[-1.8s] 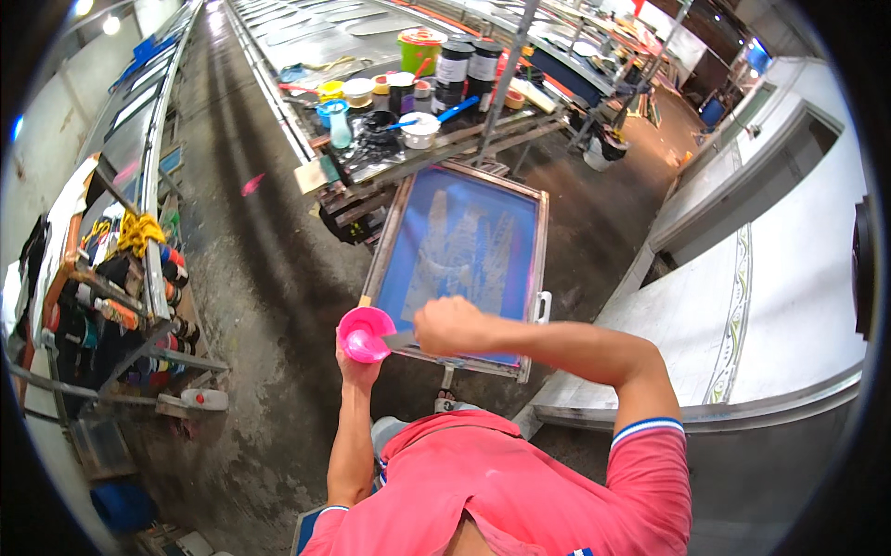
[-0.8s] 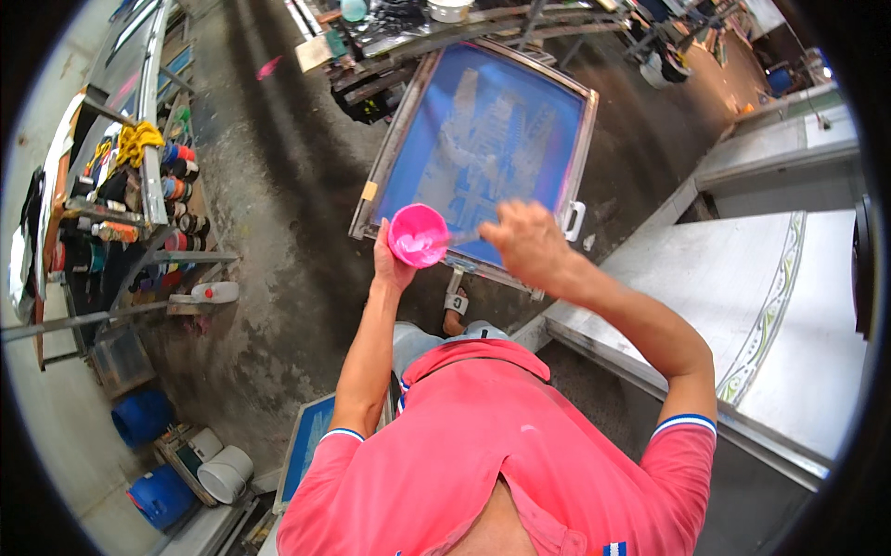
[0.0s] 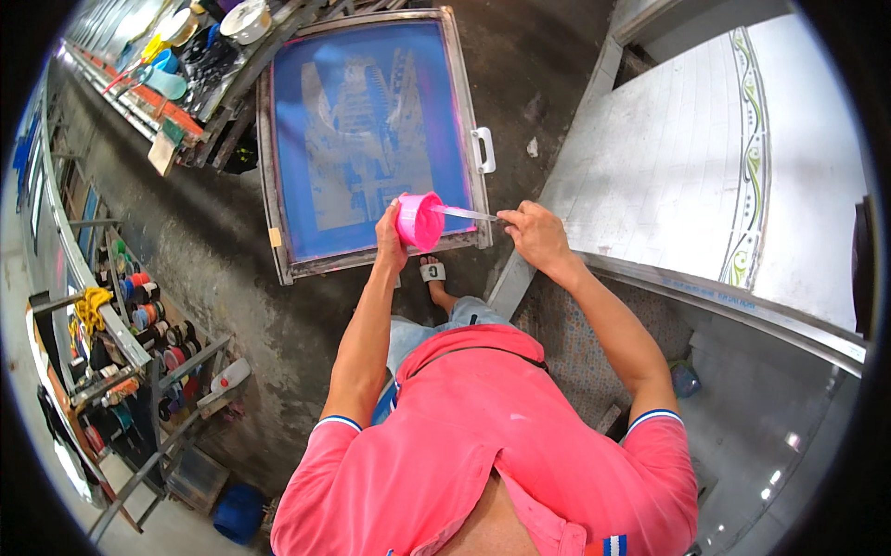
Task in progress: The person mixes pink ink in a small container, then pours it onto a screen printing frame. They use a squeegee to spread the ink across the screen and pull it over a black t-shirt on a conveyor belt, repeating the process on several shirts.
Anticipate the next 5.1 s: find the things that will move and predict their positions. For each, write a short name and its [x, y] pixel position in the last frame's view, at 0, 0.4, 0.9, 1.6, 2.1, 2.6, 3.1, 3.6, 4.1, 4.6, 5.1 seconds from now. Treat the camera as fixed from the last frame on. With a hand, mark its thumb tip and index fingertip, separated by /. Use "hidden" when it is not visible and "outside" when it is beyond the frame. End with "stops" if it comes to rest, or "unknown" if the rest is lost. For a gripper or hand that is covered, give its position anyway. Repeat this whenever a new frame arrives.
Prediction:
pink ink cup: [419, 221] [429, 222] [393, 230] [288, 255] [381, 235] [412, 227] [307, 254] [319, 256] [314, 264] [306, 282] [305, 280]
metal ink spatula: [473, 214] [484, 221] [448, 229] [358, 252] [453, 237] [479, 233] [416, 242] [416, 248] [392, 256] [410, 247] [472, 250]
left hand: [394, 200]/[407, 194] [407, 201]/[414, 197] [371, 214]/[374, 209] [266, 245]/[266, 240] [364, 223]/[355, 225] [396, 213]/[379, 219] [285, 242]/[283, 252] [289, 248]/[307, 245] [283, 264]/[307, 251] [292, 282]/[308, 265] [287, 281]/[302, 256]
right hand: [510, 229]/[502, 216] [514, 237]/[507, 225] [477, 242]/[469, 230] [397, 254]/[386, 246] [491, 248]/[484, 237] [514, 246]/[507, 235] [455, 250]/[447, 239] [451, 260]/[445, 248] [427, 270]/[420, 257] [448, 258]/[437, 250] [515, 266]/[506, 257]

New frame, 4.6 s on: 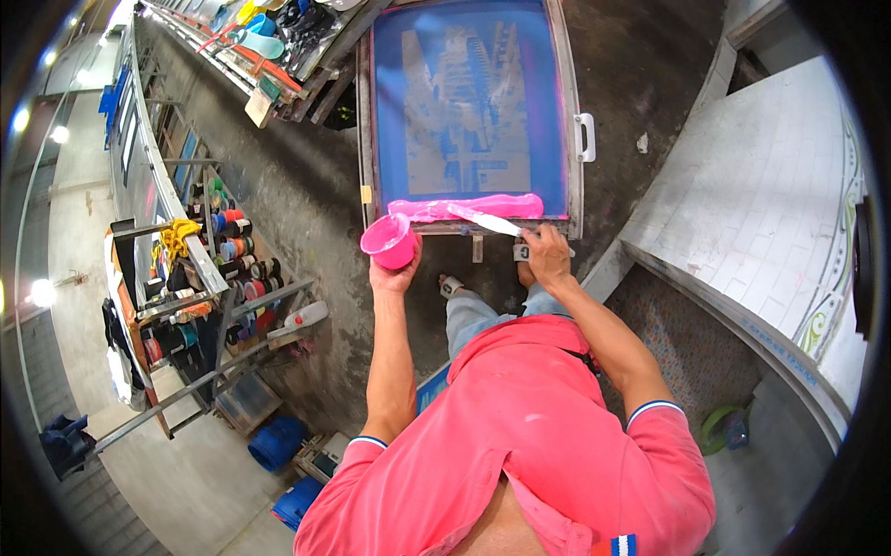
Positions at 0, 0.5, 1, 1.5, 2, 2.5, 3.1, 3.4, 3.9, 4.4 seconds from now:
pink ink cup: [390, 242] [387, 240] [389, 205] [249, 183] [178, 116] outside outside stops
metal ink spatula: [498, 225] [558, 240] [439, 227] [256, 206] [176, 121] [194, 1] outside outside [165, 3] hidden
left hand: [377, 240]/[395, 226] [370, 238]/[389, 217] [358, 196]/[379, 182] [235, 189]/[245, 173] [171, 129]/[180, 113] [204, 7]/outside outside [273, 1]/outside [221, 43]/[225, 39] [313, 171]/[310, 188]
right hand: [534, 243]/[525, 232] [599, 266]/[592, 254] [477, 244]/[469, 241] [270, 227]/[283, 208] [198, 127]/[202, 110] [208, 2]/outside outside outside [175, 5]/outside [296, 268]/[309, 260]

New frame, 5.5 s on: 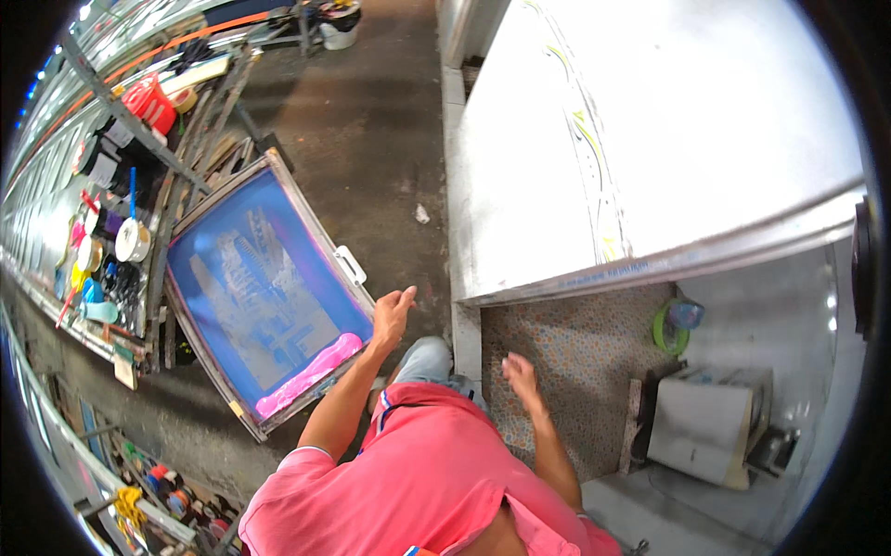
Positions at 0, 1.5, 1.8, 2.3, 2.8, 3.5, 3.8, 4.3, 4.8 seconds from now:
blue mesh screen printing frame with white handle: [265, 292] [265, 292] [265, 292] [265, 292] [265, 292] [265, 292] [265, 292] [275, 303] [296, 337]
wooden squeegee with green blade: [195, 76] [195, 76] [191, 106] [209, 60] [256, 79] [305, 345] [381, 520] outside outside
left hand: [409, 288]/[408, 309] [262, 131]/[267, 132] [255, 145]/[260, 145] [259, 117]/[263, 120] [282, 54]/[261, 69] [367, 281]/[367, 294] [421, 510]/[431, 514] outside outside
right hand: [501, 362]/[504, 356] [244, 69]/[246, 69] [223, 82]/[233, 82] [252, 39]/[251, 53] [330, 79]/[321, 93] [281, 327]/[277, 344] [340, 311]/[342, 316] [357, 270]/[358, 267] [430, 335]/[425, 326]

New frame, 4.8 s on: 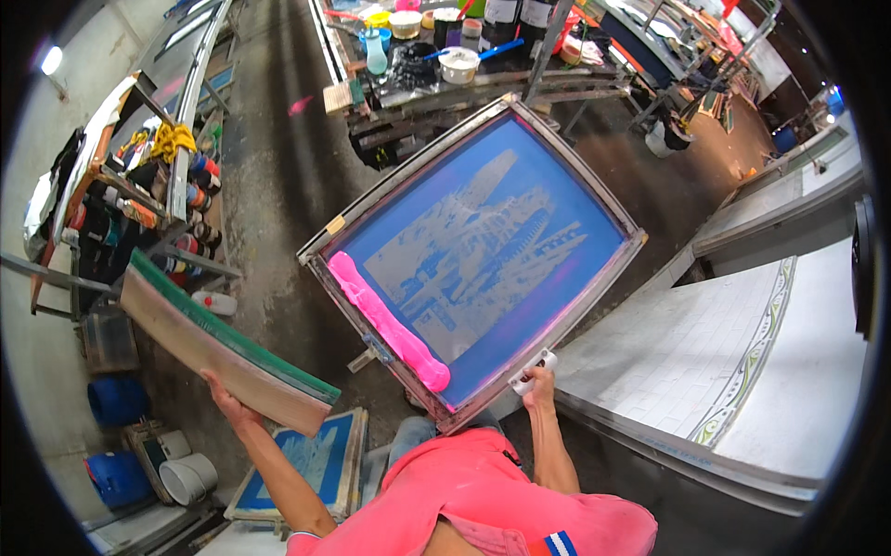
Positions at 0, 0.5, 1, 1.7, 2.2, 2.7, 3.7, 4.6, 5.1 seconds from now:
blue mesh screen printing frame with white handle: [473, 257] [476, 180] [480, 182] [464, 191] [447, 170] [451, 175] [483, 22] outside outside
wooden squeegee with green blade: [223, 347] [215, 236] [269, 181] [301, 229] [292, 250] [288, 246] [374, 28] outside outside
left hand: [203, 371]/[217, 350] [177, 276]/[199, 250] [228, 201]/[257, 189] [271, 234]/[297, 221] [263, 270]/[281, 245] [257, 262]/[285, 245] [359, 26]/[374, 34] outside outside
right hand: [528, 369]/[532, 361] [549, 341]/[557, 310] [562, 336]/[571, 312] [570, 306]/[574, 298] [569, 275]/[569, 272] [568, 270]/[571, 265] [570, 55]/[569, 55] outside outside

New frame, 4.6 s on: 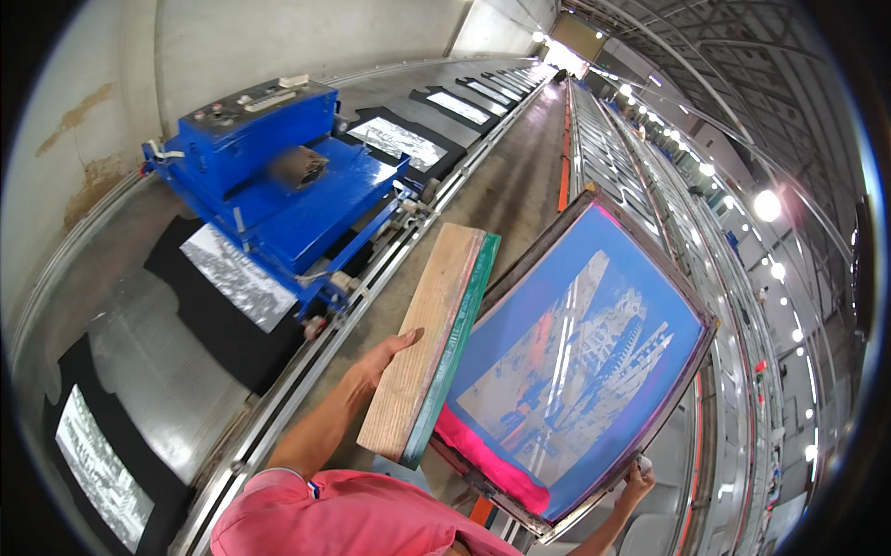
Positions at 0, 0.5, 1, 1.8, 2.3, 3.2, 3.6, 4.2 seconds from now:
blue mesh screen printing frame with white handle: [571, 361] [565, 229] [578, 201] [565, 143] [566, 131] [569, 118] [564, 109] [570, 108]
wooden squeegee with green blade: [432, 345] [481, 204] [522, 154] [528, 124] [534, 111] [542, 99] [540, 95] [548, 94]
left hand: [412, 332]/[431, 342] [471, 194]/[477, 209] [518, 147]/[521, 157] [525, 119]/[527, 125] [532, 107]/[533, 111] [540, 95]/[541, 98] [538, 92]/[539, 95] [545, 91]/[546, 94]
right hand: [635, 461]/[635, 460] [634, 283]/[634, 284] [627, 240]/[626, 240] [600, 162]/[600, 162] [595, 148]/[594, 149] [587, 130]/[587, 130] [584, 119]/[584, 119] [583, 116]/[584, 116]

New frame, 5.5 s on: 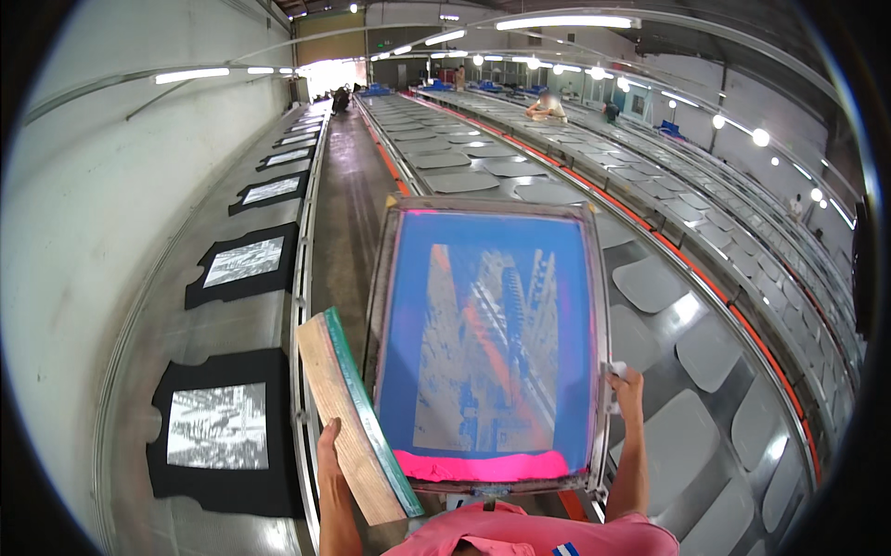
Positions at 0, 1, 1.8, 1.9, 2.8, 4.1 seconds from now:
blue mesh screen printing frame with white handle: [490, 345] [406, 194] [389, 160] [387, 157] [374, 135] [369, 117]
wooden squeegee with green blade: [356, 420] [335, 210] [335, 159] [335, 155] [335, 134] [342, 117]
left hand: [334, 421]/[349, 414] [326, 206]/[332, 213] [330, 157]/[335, 162] [330, 152]/[335, 158] [331, 132]/[334, 136] [339, 116]/[342, 119]
right hand: [612, 378]/[610, 376] [467, 198]/[469, 199] [423, 157]/[427, 154] [421, 155]/[424, 152] [397, 128]/[401, 129] [384, 111]/[385, 113]

